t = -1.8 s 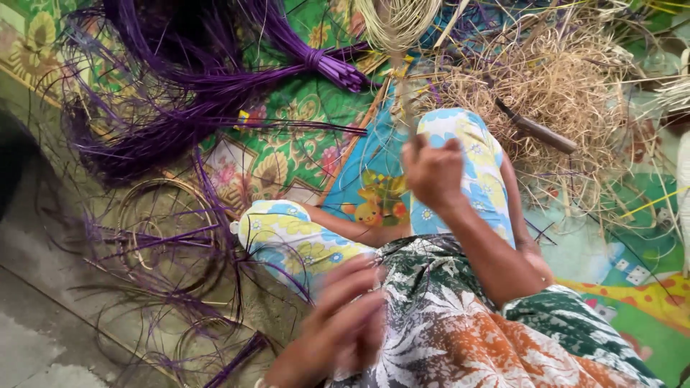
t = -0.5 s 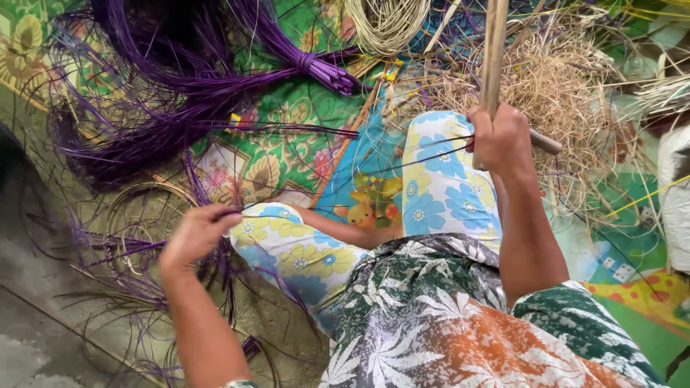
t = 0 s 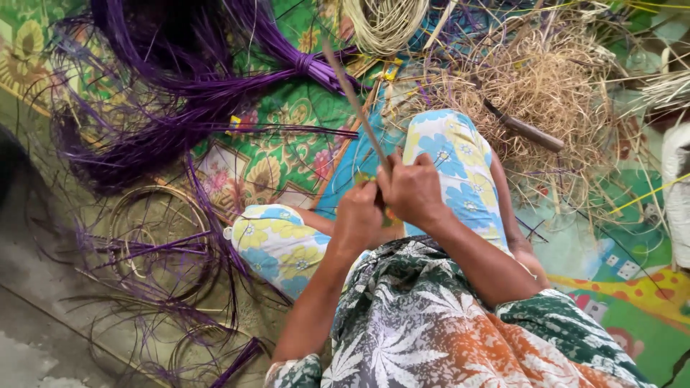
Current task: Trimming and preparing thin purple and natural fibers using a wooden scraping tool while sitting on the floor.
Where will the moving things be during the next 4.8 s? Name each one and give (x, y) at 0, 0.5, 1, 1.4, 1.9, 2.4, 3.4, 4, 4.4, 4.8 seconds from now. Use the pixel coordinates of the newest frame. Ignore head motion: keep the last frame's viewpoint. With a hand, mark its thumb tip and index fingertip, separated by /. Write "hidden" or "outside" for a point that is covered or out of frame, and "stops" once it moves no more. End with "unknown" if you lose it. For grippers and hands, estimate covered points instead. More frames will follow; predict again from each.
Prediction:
long wooden scraping tool: (359, 116) (319, 156) (345, 119) (464, 57) (321, 166) (337, 116) (356, 139) (378, 112) (496, 43) (327, 203)
few thin purple fiber strands: (383, 205) (356, 215) (376, 210) (407, 200) (352, 234) (369, 224) (374, 216) (391, 204) (379, 203) (358, 238)
left hand: (380, 206)/(384, 192) (360, 223)/(360, 231) (371, 226)/(370, 233) (347, 272)/(347, 274) (349, 238)/(348, 245) (356, 253)/(354, 263) (374, 227)/(373, 226) (378, 228)/(376, 236) (341, 245)/(339, 253) (350, 223)/(352, 233)
right hand: (378, 171)/(390, 161) (348, 193)/(363, 194) (367, 162)/(378, 164) (466, 106)/(470, 122) (356, 208)/(354, 200) (359, 166)/(371, 170) (378, 194)/(374, 194) (389, 163)/(404, 167) (482, 98)/(493, 102) (349, 220)/(357, 222)

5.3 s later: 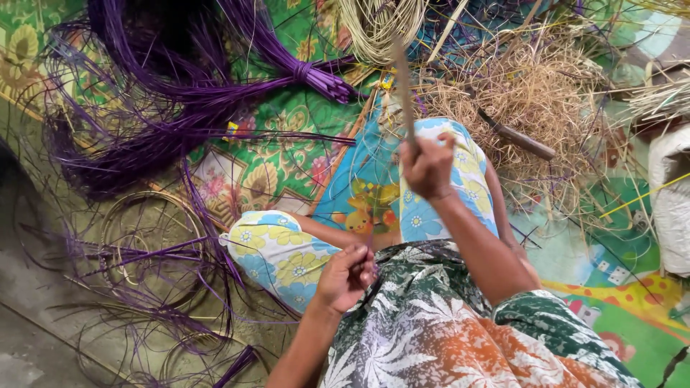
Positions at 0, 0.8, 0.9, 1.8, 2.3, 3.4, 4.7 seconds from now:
long wooden scraping tool: (406, 99) (318, 166) (320, 166) (393, 114) (377, 134) (439, 73) (359, 182)
few thin purple fiber strands: (383, 221) (351, 235) (352, 235) (370, 189) (421, 189) (411, 213) (383, 209)
left hand: (362, 247)/(366, 253) (355, 237)/(354, 233) (356, 236)/(356, 229) (286, 192)/(272, 167) (390, 204)/(389, 209) (376, 272)/(376, 277) (349, 244)/(352, 252)
right hand: (402, 144)/(411, 155) (349, 212)/(351, 219) (343, 215)/(350, 221) (404, 159)/(412, 156) (393, 177)/(400, 177) (448, 121)/(450, 130) (378, 207)/(378, 212)

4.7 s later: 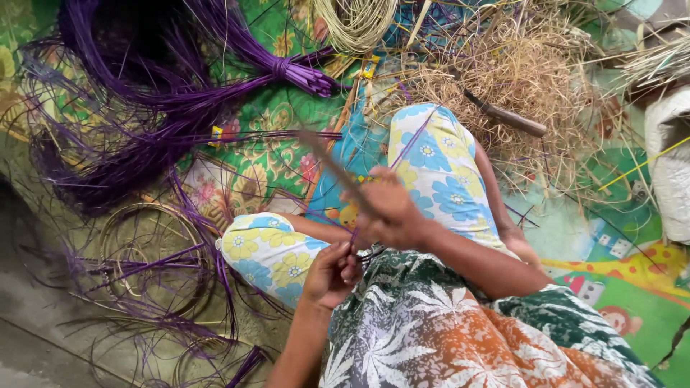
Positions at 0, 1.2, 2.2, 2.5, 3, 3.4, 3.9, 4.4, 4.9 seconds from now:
long wooden scraping tool: (343, 181) (569, 55) (418, 69) (538, 47) (445, 113) (427, 89) (437, 90) (440, 88) (422, 83)
few thin purple fiber strands: (372, 205) (375, 226) (365, 231) (207, 298) hidden hidden hidden hidden hidden
small bunch of purple fibers: hidden hidden hidden hidden hidden (240, 287) (245, 281) (322, 228) (323, 232)
left hand: (344, 242)/(348, 250) (287, 299)/(287, 301) (346, 271)/(344, 278) (185, 313)/(193, 319) (148, 252)/(120, 261) (233, 246)/(234, 249) (224, 257)/(219, 255) (337, 222)/(346, 221) (353, 222)/(358, 225)
right hand: (364, 205)/(365, 209) (542, 76)/(530, 96) (419, 121)/(420, 129) (511, 79)/(512, 90) (432, 143)/(428, 152) (401, 142)/(402, 151) (406, 143)/(405, 151) (404, 152)/(401, 147) (376, 156)/(375, 153)

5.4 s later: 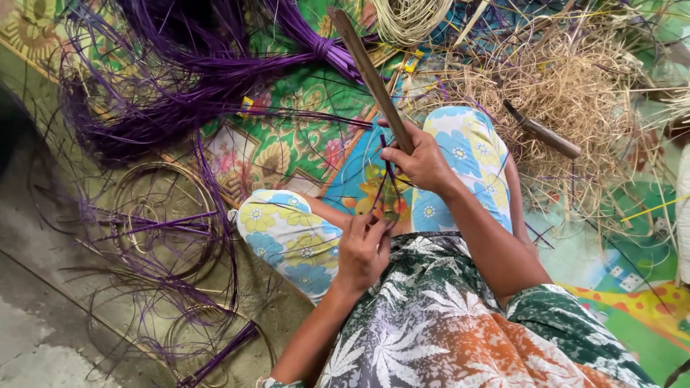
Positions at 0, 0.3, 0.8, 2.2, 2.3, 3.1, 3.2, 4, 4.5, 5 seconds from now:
long wooden scraping tool: (375, 88) (348, 128) (330, 167) (440, 153) (592, 31) (388, 152) (388, 146) (618, 110) (440, 117) (475, 93)
small bunch of purple fibers: (379, 194) (372, 193) (338, 183) (289, 247) (559, 32) (367, 193) (363, 179) (347, 214) (394, 176) (294, 209)
left hand: (391, 227)/(393, 222) (372, 196)/(392, 188) (358, 188)/(358, 185) unknown
right hand: (382, 154)/(381, 130) (358, 185)/(362, 172) (365, 197)/(369, 194) (498, 108)/(502, 129) (548, 67)/(548, 82) (377, 200)/(383, 212) (370, 196)/(378, 194) (582, 108)/(576, 109) (402, 157)/(399, 163) (449, 119)/(444, 115)

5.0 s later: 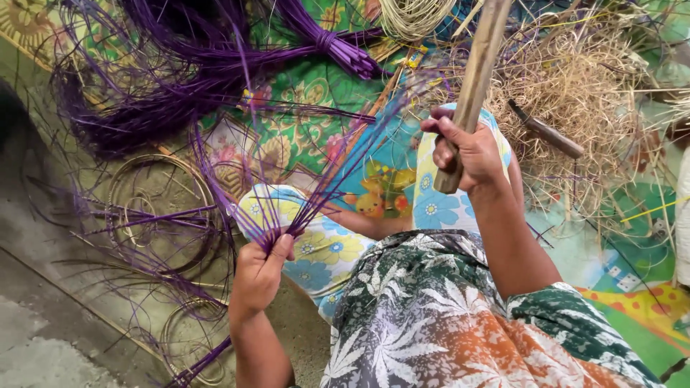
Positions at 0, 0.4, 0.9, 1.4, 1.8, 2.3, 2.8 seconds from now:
long wooden scraping tool: (474, 88) (463, 128) (446, 68) (399, 91) (386, 117) (607, 78) (447, 134)
small bunch of purple fibers: (291, 205) (288, 209) (300, 226) (303, 229) (304, 231) (300, 218) (301, 221)
left hand: (289, 236)/(302, 256) (287, 239)/(302, 245) (302, 263)/(313, 261) (304, 265)/(316, 265) (311, 266)/(322, 266) (303, 249)/(315, 250) (303, 257)/(315, 258)
right hand: (449, 114)/(443, 110) (433, 141)/(429, 146) (407, 123)/(414, 114) (395, 156)/(410, 144) (398, 178)/(407, 164) (538, 108)/(536, 113) (422, 139)/(416, 146)

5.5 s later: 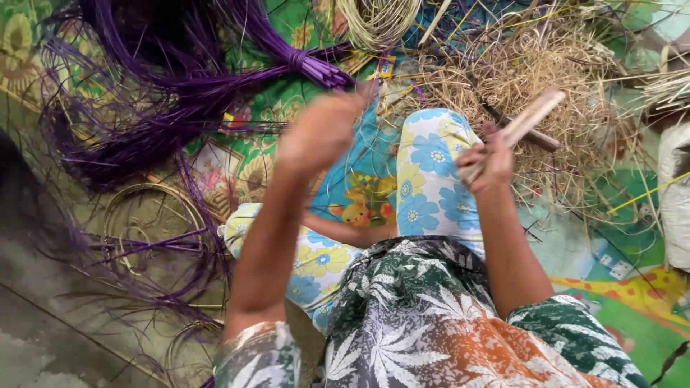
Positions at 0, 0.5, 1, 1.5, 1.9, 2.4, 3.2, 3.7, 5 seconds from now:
long wooden scraping tool: (513, 134) (472, 127) (439, 121) (391, 131) (446, 109) (362, 126) (285, 174) (305, 138) (410, 59)
small bunch of purple fibers: (367, 92) (344, 136) (344, 154) (360, 158) (364, 152) (360, 173) (377, 160) (363, 147) (387, 209)
left hand: (322, 111)/(329, 95) (326, 169)/(324, 163) (332, 189)/(338, 195) (346, 193)/(351, 199) (350, 191)/(355, 199) (350, 193)/(353, 207) (348, 220)/(346, 230) (346, 206)/(346, 224) (356, 306)/(345, 328)
right hand: (496, 127)/(493, 126) (465, 140)/(445, 140) (421, 149)/(402, 163) (363, 173)/(372, 173) (416, 133)/(415, 142) (355, 154)/(351, 176) (335, 208)/(344, 202) (333, 166)/(350, 171) (412, 90)/(416, 101)

